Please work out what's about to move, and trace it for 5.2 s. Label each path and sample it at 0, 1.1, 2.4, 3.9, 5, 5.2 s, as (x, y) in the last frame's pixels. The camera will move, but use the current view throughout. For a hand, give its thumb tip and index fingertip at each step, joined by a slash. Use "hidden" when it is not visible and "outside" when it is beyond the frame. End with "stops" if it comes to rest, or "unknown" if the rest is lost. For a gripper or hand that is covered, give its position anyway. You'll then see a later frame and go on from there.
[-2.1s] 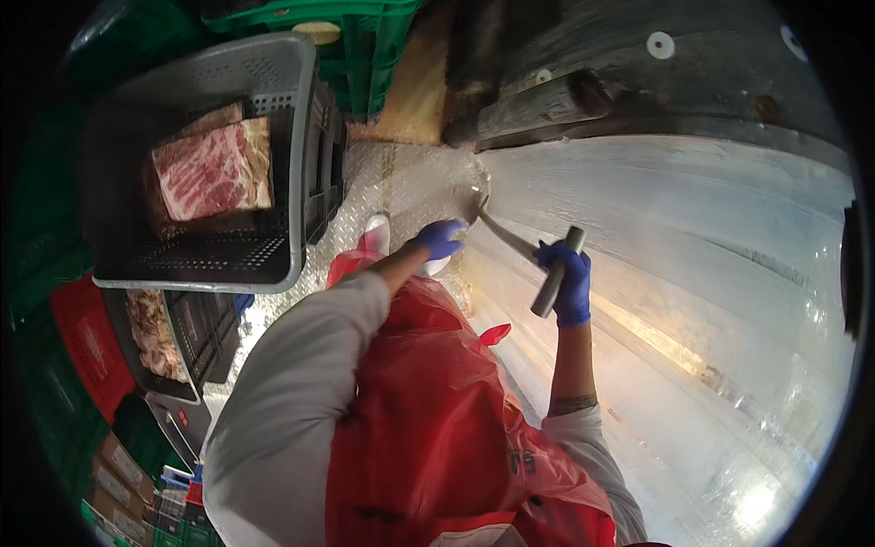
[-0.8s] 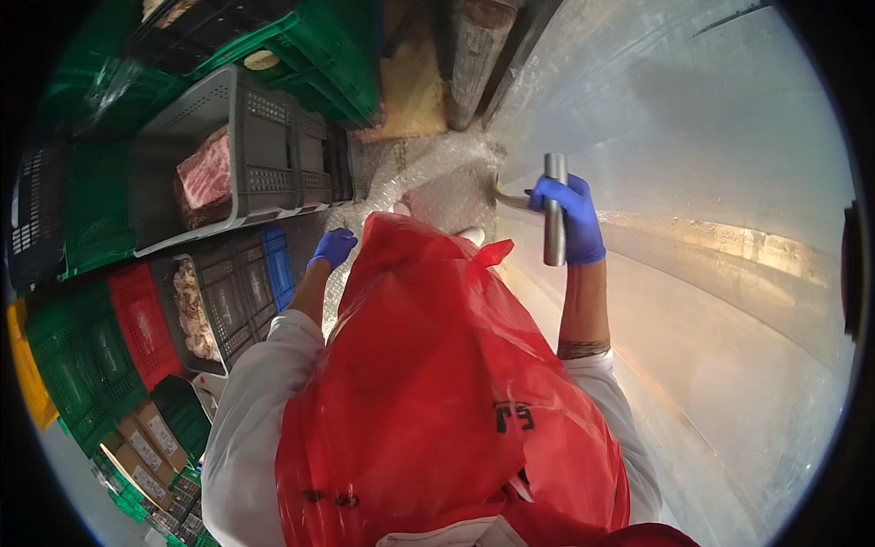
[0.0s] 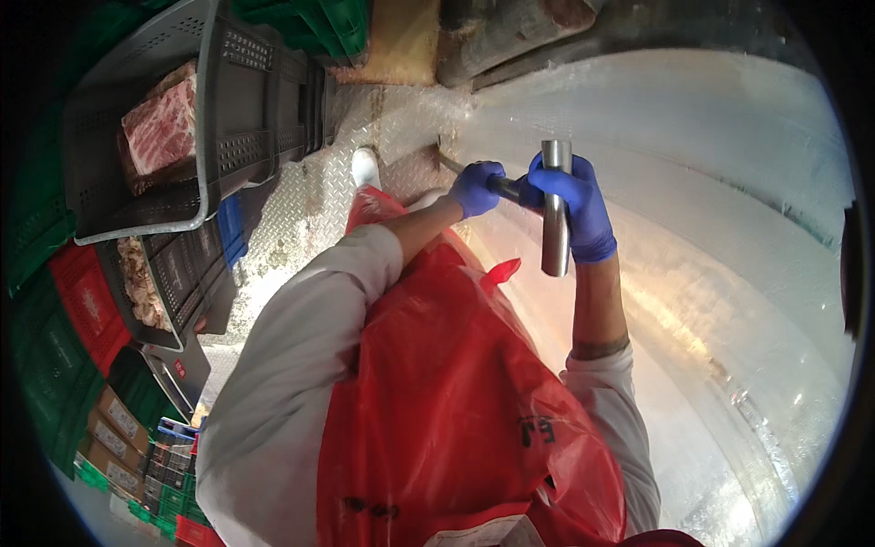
metal floor scraper with T-handle: (506, 187) (466, 86) (547, 163) (527, 175) (488, 30) (480, 17)
left hand: (499, 189)/(500, 186) (470, 101)/(470, 99) (535, 169)/(539, 168) (501, 167)/(505, 166) (482, 53)/(489, 52) (473, 46)/(483, 45)
right hand: (538, 174)/(532, 180) (453, 39)/(455, 43) (602, 157)/(602, 160) (630, 222)/(628, 218) (513, 18)/outside (482, 17)/outside

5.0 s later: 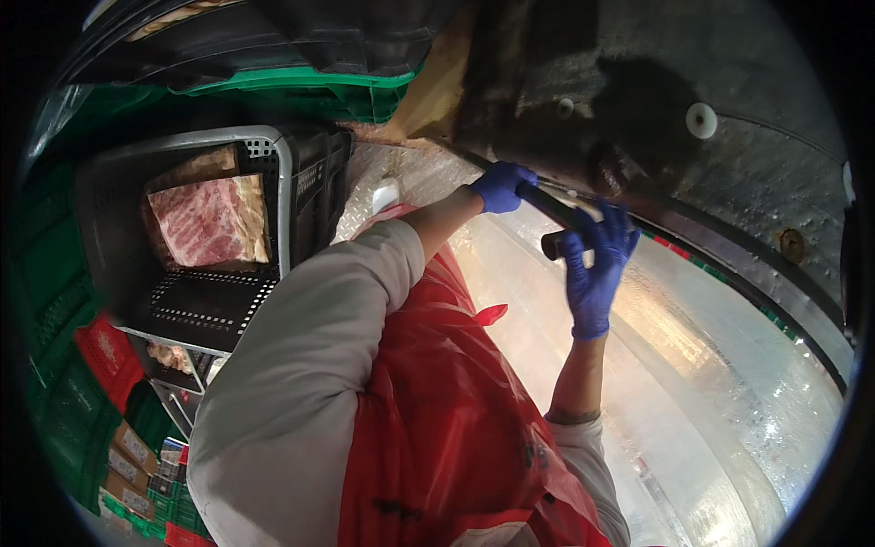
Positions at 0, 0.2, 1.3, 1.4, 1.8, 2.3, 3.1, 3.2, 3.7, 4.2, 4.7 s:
metal floor scraper with T-handle: (536, 197) (534, 186) (558, 169) (538, 164) (530, 159) (536, 154) (515, 175) (526, 161) (488, 176) (480, 177) (435, 177)
left hand: (519, 190)/(526, 191) (513, 184)/(523, 186) (547, 165)/(554, 151) (534, 162)/(535, 152) (528, 157)/(532, 150) (529, 157)/(536, 143) (517, 171)/(521, 161) (522, 158)/(526, 148) (495, 165)/(494, 153) (486, 165)/(486, 156) (451, 170)/(455, 158)
right hand: (568, 237)/(598, 209) (546, 241)/(561, 203) (590, 185)/(600, 174) (573, 178)/(582, 173) (568, 177)/(568, 159) (581, 181)/(592, 174) (550, 197)/(558, 190) (564, 183)/(574, 179) (527, 204)/(529, 194) (518, 210)/(523, 206) (462, 213)/(462, 198)

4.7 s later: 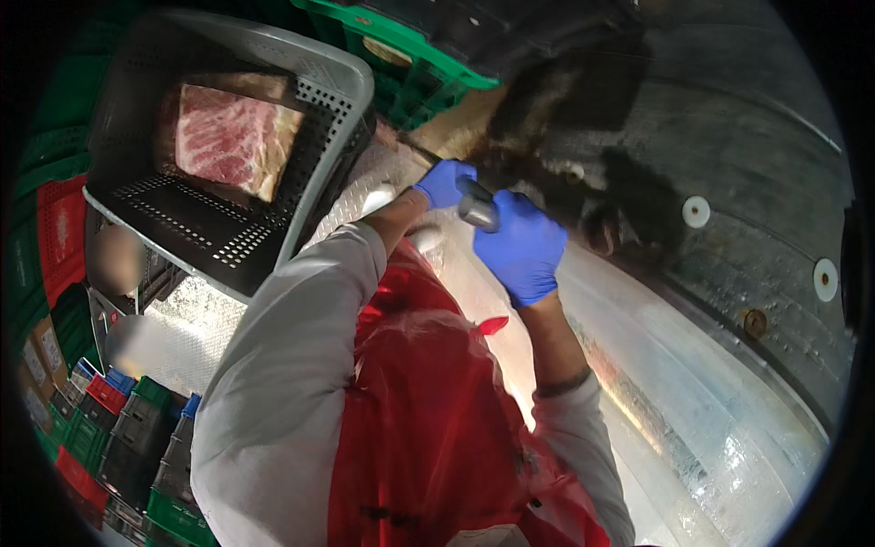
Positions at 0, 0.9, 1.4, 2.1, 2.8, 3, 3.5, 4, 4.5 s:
metal floor scraper with T-handle: (466, 186) (508, 163) (506, 209) (531, 217) (527, 221) (502, 183) (469, 215) (487, 239) (505, 260)
left hand: (471, 191)/(479, 183) (509, 164)/(509, 162) (498, 211)/(498, 208) (527, 209)/(528, 207) (522, 208)/(521, 206) (501, 161)/(502, 165) (469, 203)/(468, 205) (481, 225)/(482, 226) (488, 249)/(492, 251)
right hand: (495, 216)/(500, 204) (511, 214)/(515, 204) (535, 248)/(543, 237) (547, 268)/(551, 255) (556, 267)/(559, 255) (510, 234)/(512, 222) (490, 260)/(487, 242) (512, 307)/(519, 281) (569, 312)/(568, 308)

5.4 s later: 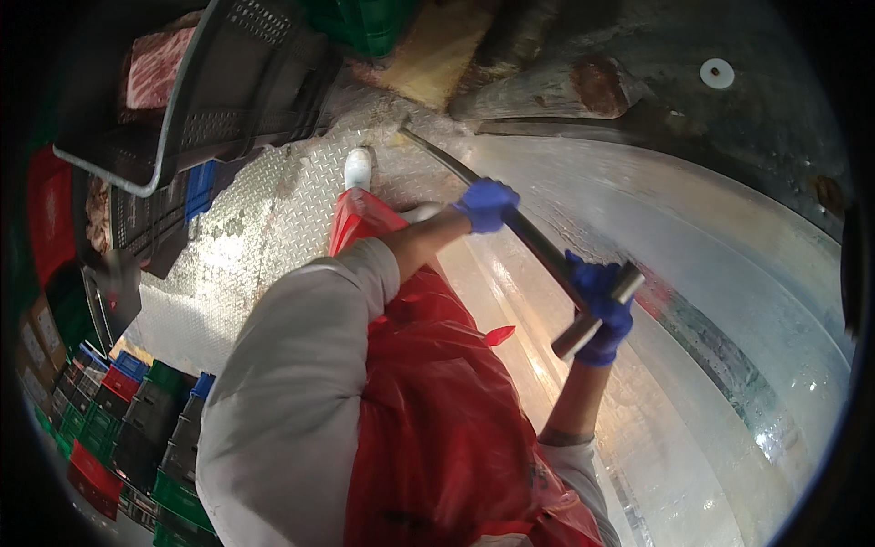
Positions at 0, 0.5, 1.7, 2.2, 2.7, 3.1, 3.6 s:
metal floor scraper with T-handle: (518, 223) (526, 227) (408, 256) (476, 285) (458, 234) (432, 146) (499, 128)
left hand: (505, 215)/(507, 212) (513, 218)/(519, 216) (401, 236)/(400, 231) (490, 268)/(494, 258) (472, 221)/(479, 217) (437, 141)/(441, 140) (499, 129)/(504, 128)
right hand: (596, 302)/(601, 288) (604, 294)/(605, 282) (458, 310)/(456, 297) (465, 350)/(469, 336) (482, 302)/(483, 285) (482, 195)/(477, 188) (516, 148)/(529, 141)

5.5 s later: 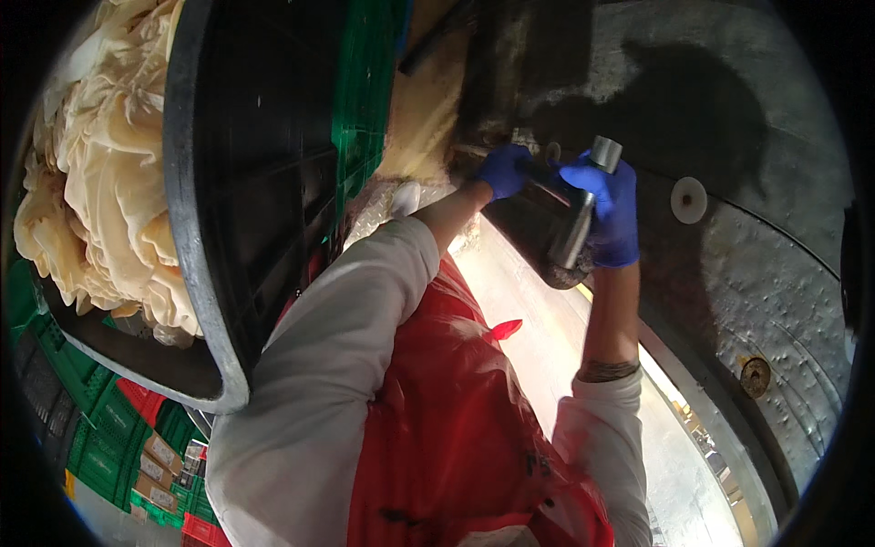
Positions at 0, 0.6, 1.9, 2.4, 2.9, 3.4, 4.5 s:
metal floor scraper with T-handle: (539, 175) (546, 189) (536, 209) (511, 202) (467, 170) (467, 295) (461, 264)
left hand: (534, 169)/(533, 166) (539, 184)/(540, 177) (533, 198)/(532, 191) (509, 189)/(511, 188) (467, 141)/(477, 135) (463, 273)/(473, 272) (450, 248)/(454, 245)
right hand: (569, 173)/(573, 169) (583, 210)/(585, 196) (578, 289)/(579, 256) (535, 264)/(537, 244) (479, 217)/(487, 204) (496, 373)/(499, 378) (502, 337)/(508, 341)

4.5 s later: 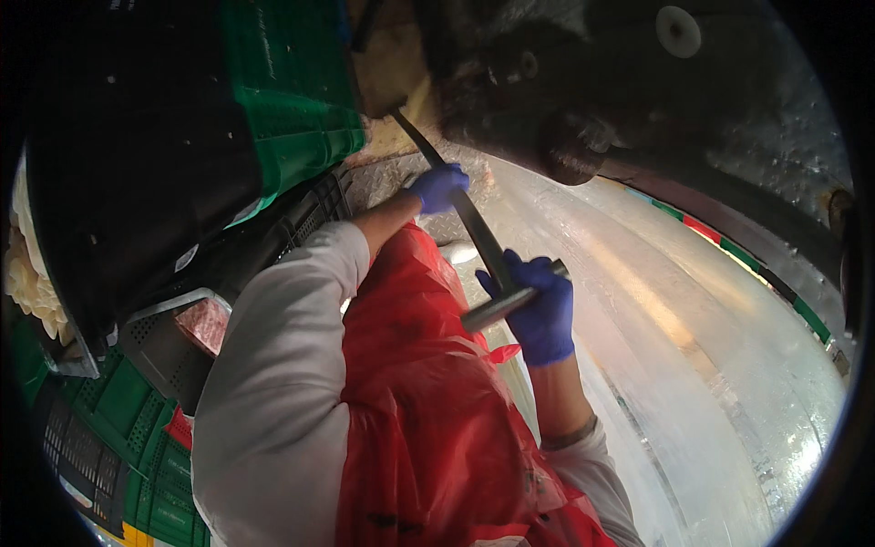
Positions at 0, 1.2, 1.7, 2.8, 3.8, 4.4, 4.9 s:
metal floor scraper with T-handle: (463, 206) (535, 239) (563, 280) (598, 283) (607, 263) (653, 305) (620, 300)
left hand: (456, 198)/(459, 194) (528, 227)/(525, 226) (537, 258)/(541, 241) unknown
right hand: (527, 269)/(536, 273) (584, 292)/(586, 281) (572, 360)/(578, 351) (610, 326)/(608, 319) (609, 306)/(608, 289) (698, 356)/(685, 350) (667, 312)/(660, 297)

